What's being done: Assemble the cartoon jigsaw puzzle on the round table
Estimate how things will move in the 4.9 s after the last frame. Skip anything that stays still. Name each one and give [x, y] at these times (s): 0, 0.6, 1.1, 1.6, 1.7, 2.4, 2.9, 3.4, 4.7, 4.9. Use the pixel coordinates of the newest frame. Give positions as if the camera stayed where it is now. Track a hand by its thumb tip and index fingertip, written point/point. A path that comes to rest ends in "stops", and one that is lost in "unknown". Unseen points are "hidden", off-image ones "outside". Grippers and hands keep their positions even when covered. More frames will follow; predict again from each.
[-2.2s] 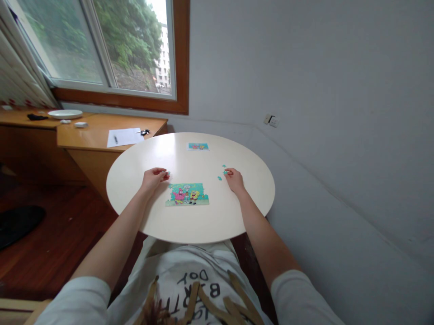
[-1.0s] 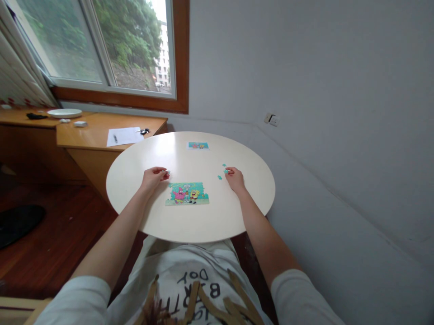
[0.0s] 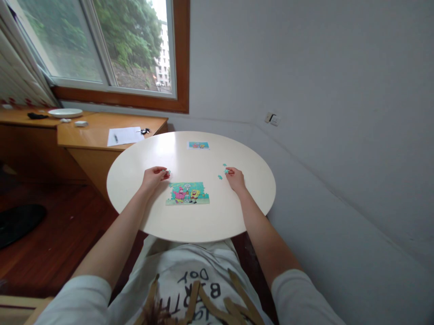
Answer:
small turquoise jigsaw piece: [167, 172] [167, 173] [167, 173] [167, 173] [167, 173] [167, 172] [168, 172] [167, 172] [153, 169] [154, 169]
left hand: [170, 171]/[166, 170] [169, 171]/[167, 170] [169, 171]/[166, 170] [168, 172]/[166, 170] [169, 171]/[166, 170] [169, 171]/[167, 170] [169, 171]/[166, 170] [169, 170]/[166, 170] [151, 171]/[151, 166] [151, 170]/[152, 166]

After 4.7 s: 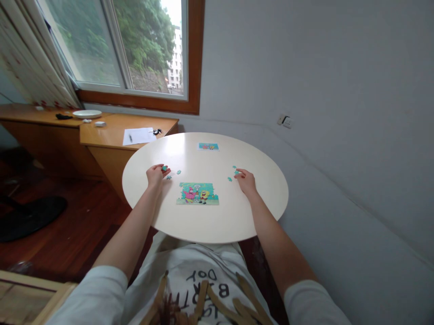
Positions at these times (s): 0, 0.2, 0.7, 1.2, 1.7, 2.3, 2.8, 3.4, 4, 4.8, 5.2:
small turquoise jigsaw piece: [165, 168] [165, 168] [168, 177] [168, 177] [169, 177] [170, 177] [169, 177] [171, 175] [169, 166] [175, 174] [179, 176]
left hand: [162, 170]/[163, 165] [163, 169]/[164, 165] [163, 166]/[165, 169] [171, 177]/[166, 176] [170, 178]/[168, 176] [170, 180]/[169, 178] [170, 179]/[167, 176] [174, 176]/[169, 175] [173, 168]/[167, 169] [176, 174]/[176, 171] [180, 177]/[178, 174]

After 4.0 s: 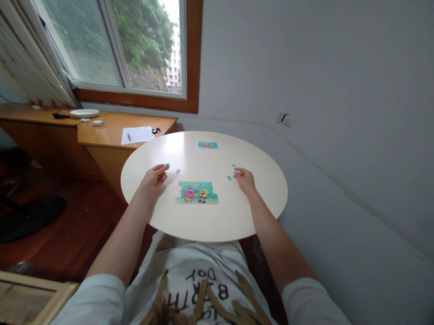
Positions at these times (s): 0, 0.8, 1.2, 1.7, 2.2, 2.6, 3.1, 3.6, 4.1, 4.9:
small turquoise jigsaw piece: [167, 165] [173, 173] [177, 175] [178, 176] [180, 178] [181, 179] [181, 179] [181, 180] [180, 183] [180, 194]
left hand: [171, 167]/[165, 168] [175, 173]/[174, 170] [178, 176]/[177, 173] [180, 176]/[176, 176] [181, 178]/[177, 178] [181, 178]/[177, 178] [181, 178]/[176, 179] [182, 179]/[176, 179] [181, 181]/[177, 181] [184, 193]/[177, 192]

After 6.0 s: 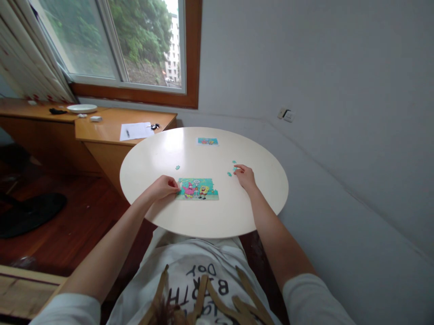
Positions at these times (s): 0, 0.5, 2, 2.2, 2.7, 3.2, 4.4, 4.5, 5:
left hand: [183, 191]/[177, 191] [182, 192]/[176, 192] [158, 182]/[153, 173] [160, 181]/[155, 173] [166, 179]/[166, 173] [167, 179]/[167, 175] [164, 177]/[162, 173] stops

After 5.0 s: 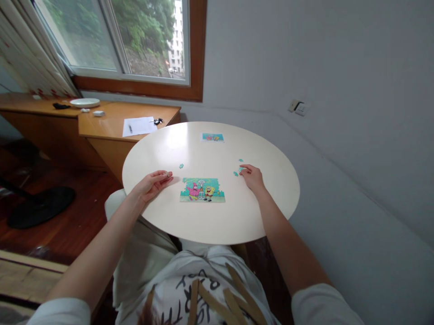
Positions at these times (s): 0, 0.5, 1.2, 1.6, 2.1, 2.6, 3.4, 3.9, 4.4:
small turquoise jigsaw piece: [182, 194] [182, 194] [182, 194] [182, 194] [182, 194] [182, 194] [192, 185] [195, 182] hidden
small turquoise jigsaw piece: [241, 170] [242, 171] [242, 170] [241, 170] [242, 171] [242, 170] [234, 164] [221, 159] [226, 161]
partly assembled cartoon jigsaw puzzle: [202, 190] [202, 190] [202, 190] [202, 190] [202, 190] [202, 190] [207, 174] [208, 170] [209, 167]
left hand: [168, 177]/[166, 173] [172, 179]/[169, 177] [167, 178]/[166, 173] [167, 178]/[166, 174] [171, 176]/[169, 175] [197, 204]/[202, 209] [217, 192]/[219, 196] [219, 183]/[223, 187] [215, 175]/[219, 180]
right hand: [244, 171]/[239, 167] [243, 171]/[240, 168] [242, 170]/[240, 168] [242, 170]/[240, 168] [242, 170]/[240, 168] [243, 170]/[240, 168] [236, 164]/[233, 162] [222, 158]/[219, 157] [227, 161]/[225, 159]

